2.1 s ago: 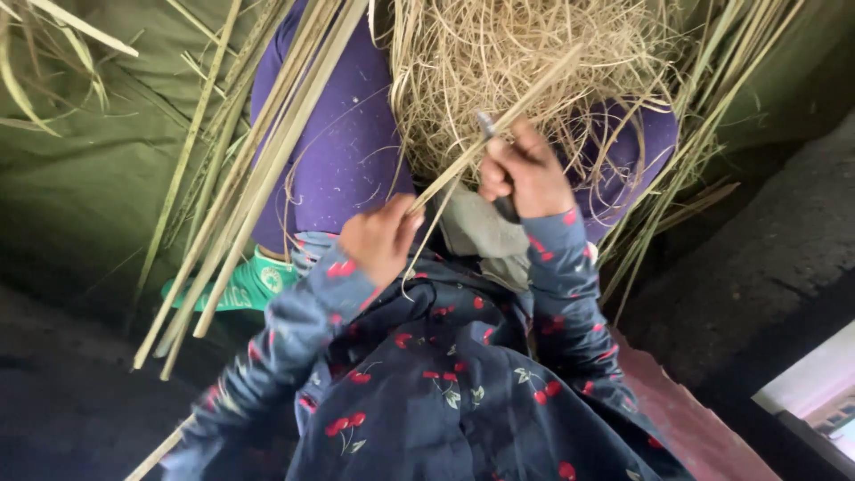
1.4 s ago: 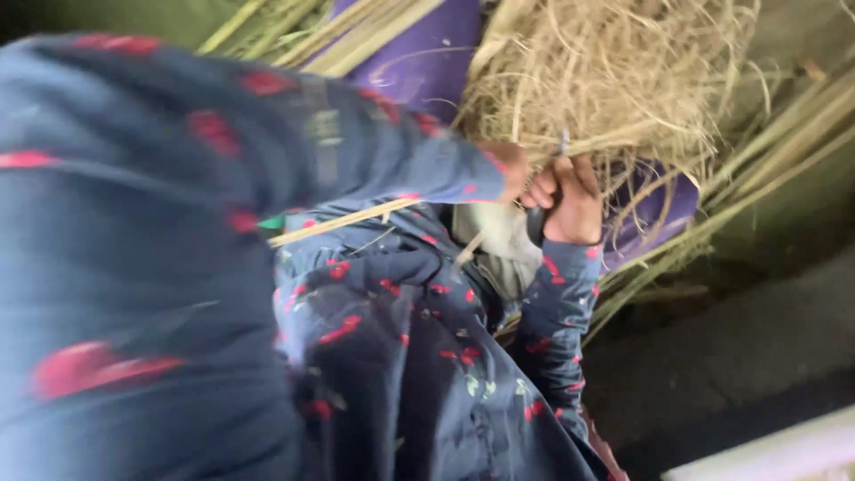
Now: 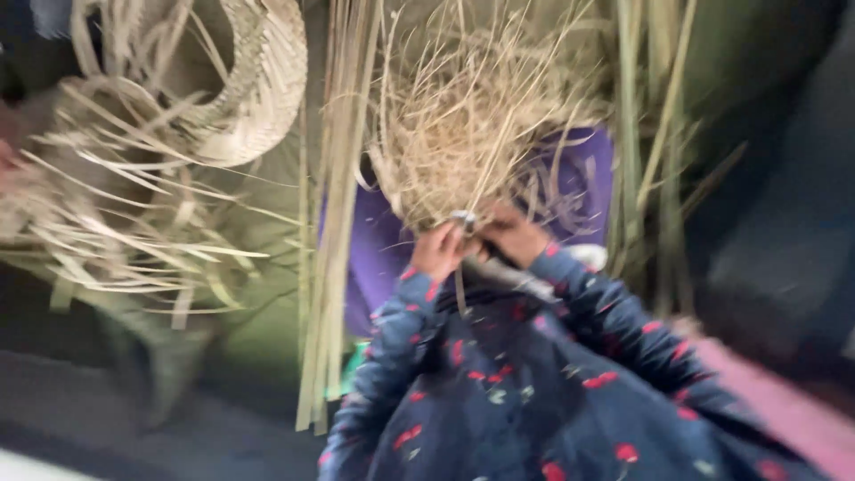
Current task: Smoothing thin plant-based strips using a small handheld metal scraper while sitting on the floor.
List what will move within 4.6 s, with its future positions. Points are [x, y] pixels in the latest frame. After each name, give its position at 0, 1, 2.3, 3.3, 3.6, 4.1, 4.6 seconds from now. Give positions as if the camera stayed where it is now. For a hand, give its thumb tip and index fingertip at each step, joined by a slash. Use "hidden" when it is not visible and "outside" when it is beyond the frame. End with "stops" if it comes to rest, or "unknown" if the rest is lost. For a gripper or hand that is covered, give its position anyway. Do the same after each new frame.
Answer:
small metal scraper knife with black handle: [473, 227] [497, 189] [459, 249] [448, 240] [497, 189] [450, 242] [453, 237]
long thin pale plant strip: [484, 180] [476, 217] [463, 212] [456, 205] [468, 233] [452, 212] [456, 217]
left hand: [463, 233]/[460, 229] [455, 252]/[462, 264] [438, 252]/[448, 266] [441, 248]/[447, 247] [444, 281]/[451, 269] [439, 247]/[442, 245] [440, 257]/[445, 246]
right hand: [471, 230]/[464, 227] [514, 195]/[497, 175] [464, 247]/[445, 237] [452, 235]/[438, 224] [497, 191]/[490, 179] [452, 233]/[436, 216] [458, 237]/[440, 215]

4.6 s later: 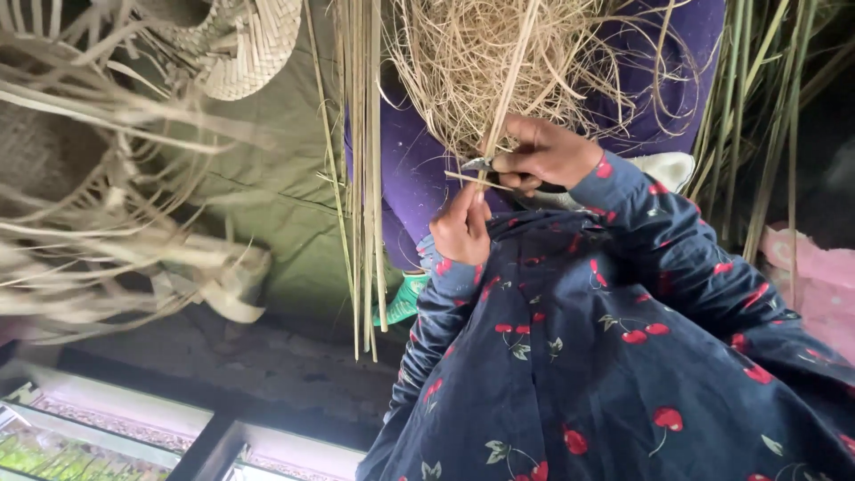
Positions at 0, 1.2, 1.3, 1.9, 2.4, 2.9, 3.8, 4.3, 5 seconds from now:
small metal scraper knife with black handle: [492, 164] [486, 175] [485, 170] [480, 166] [479, 180] [493, 158] [489, 170] [523, 117] [489, 148]
long thin pale plant strip: [492, 140] [492, 135] [487, 132] [480, 128] [491, 139] [472, 201] [487, 148] [495, 179] [483, 164]
left hand: [477, 191]/[482, 177] [480, 180]/[485, 189] [477, 177]/[487, 191] [470, 182]/[476, 198] [474, 190]/[476, 199] [476, 212]/[473, 227] [479, 173]/[478, 174] [481, 206]/[496, 202] [471, 192]/[477, 185]
right hand: [498, 164]/[474, 140] [494, 175]/[475, 156] [492, 172]/[471, 150] [490, 180]/[471, 162] [488, 184]/[466, 164] [512, 159]/[487, 146] [494, 170]/[493, 168] [543, 119]/[546, 126] [499, 152]/[485, 146]

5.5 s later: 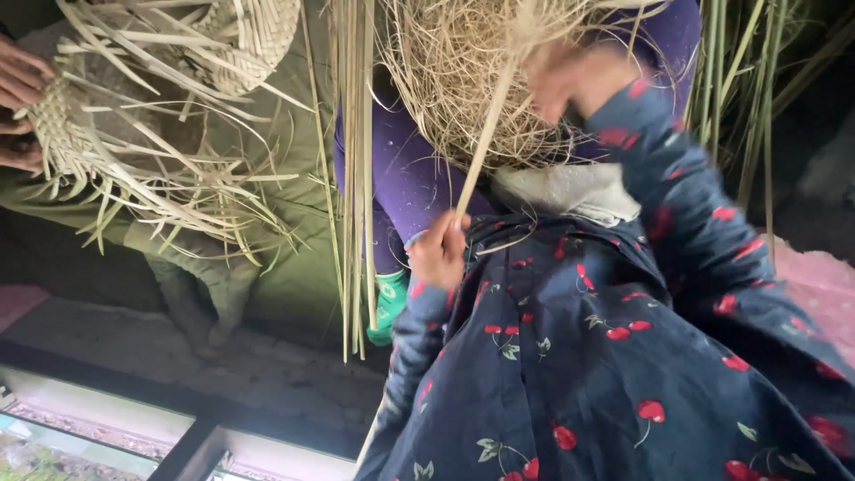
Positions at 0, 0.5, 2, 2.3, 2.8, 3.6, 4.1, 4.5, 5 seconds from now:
small metal scraper knife with black handle: [537, 73] [483, 161] [495, 173] [493, 179] [487, 174] [478, 169] [488, 166] [530, 117] [504, 139]
long thin pale plant strip: [470, 184] [477, 164] [491, 146] [493, 153] [479, 155] [480, 148] [488, 152] [494, 185] [486, 152]
left hand: [455, 222]/[467, 220] [460, 191]/[470, 190] [473, 176]/[489, 187] [476, 187]/[490, 194] [464, 191]/[482, 201] [467, 174]/[478, 183] [475, 186]/[488, 200] [481, 200]/[491, 216] [485, 144]/[496, 162]
right hand: [540, 89]/[531, 84] [502, 159]/[483, 144] [510, 166]/[480, 143] [505, 173]/[477, 150] [495, 167]/[469, 131] [488, 163]/[474, 142] [510, 158]/[480, 137] [537, 116]/[522, 98] [509, 128]/[505, 126]

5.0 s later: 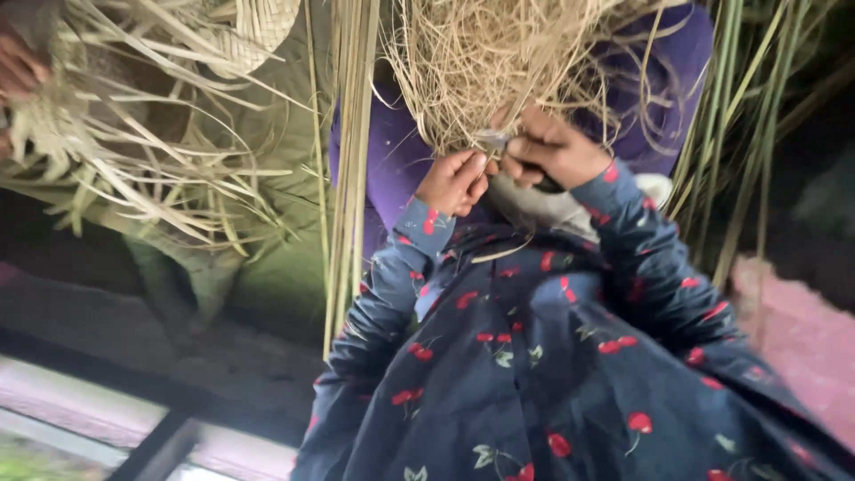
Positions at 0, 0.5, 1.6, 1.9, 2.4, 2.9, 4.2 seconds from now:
small metal scraper knife with black handle: [508, 144] [524, 161] [520, 156] [519, 171] [544, 130] [549, 125] [479, 210]
long thin pale plant strip: [486, 155] [480, 179] [479, 226] [488, 223] [491, 237] [487, 234] [451, 271]
left hand: [485, 148]/[494, 167] [504, 159]/[502, 177] [523, 157]/[523, 153] [518, 159]/[523, 144] [522, 172]/[522, 173] [529, 177]/[522, 171] [482, 207]/[485, 203]
right hand: [513, 134]/[510, 131] [522, 155]/[501, 132] [531, 151]/[511, 135] [521, 164]/[502, 147] [541, 126]/[518, 113] [553, 120]/[530, 106] [483, 207]/[460, 184]

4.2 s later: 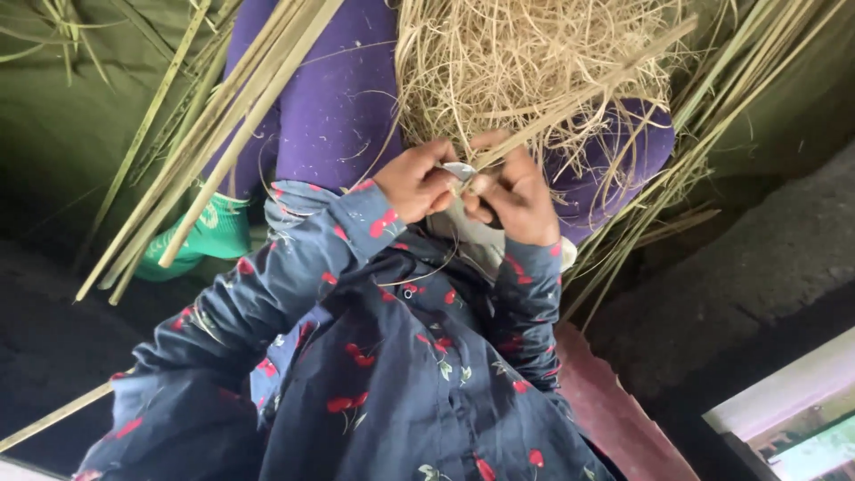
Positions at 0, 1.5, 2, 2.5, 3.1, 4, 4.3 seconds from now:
small metal scraper knife with black handle: [472, 180] [543, 155] [495, 169] [545, 161] [497, 172] [516, 153] [451, 179]
long thin pale plant strip: [381, 220] [364, 242] [353, 232] [348, 225] [340, 236] [359, 211] [366, 204]
left hand: [448, 175]/[456, 174] [416, 210]/[417, 219] [460, 171]/[461, 178] [426, 167]/[428, 180] [443, 171]/[441, 185] [410, 182]/[412, 192] [434, 166]/[427, 186]
right hand: [477, 180]/[474, 142] [549, 152]/[542, 128] [501, 164]/[501, 133] [562, 135]/[547, 102] [506, 158]/[497, 130] [517, 139]/[512, 111] [460, 170]/[447, 145]

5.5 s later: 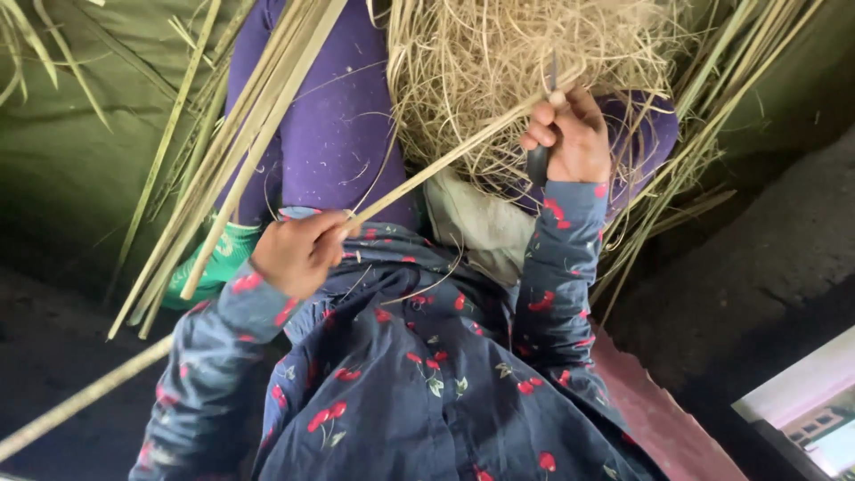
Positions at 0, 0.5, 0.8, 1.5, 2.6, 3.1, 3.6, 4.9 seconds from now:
small metal scraper knife with black handle: [548, 115] [463, 154] [481, 144] [521, 122] [518, 137] [589, 126] [513, 122] [436, 164]
long thin pale plant strip: [310, 249] [302, 262] [304, 266] [296, 264] [389, 194] [481, 171] [393, 176] [399, 172]
left hand: [339, 232]/[353, 226] [451, 150]/[438, 168] [432, 168]/[435, 176] [419, 161]/[436, 151] [439, 168]/[445, 154] [520, 141]/[528, 120] [448, 154]/[447, 134] [423, 162]/[426, 158]
right hand: [552, 101]/[556, 83] [468, 150]/[456, 126] [489, 133]/[476, 111] [487, 115]/[538, 72] [538, 104]/[529, 83] [633, 82]/[621, 70] [535, 91]/[521, 80] [442, 157]/[433, 140]

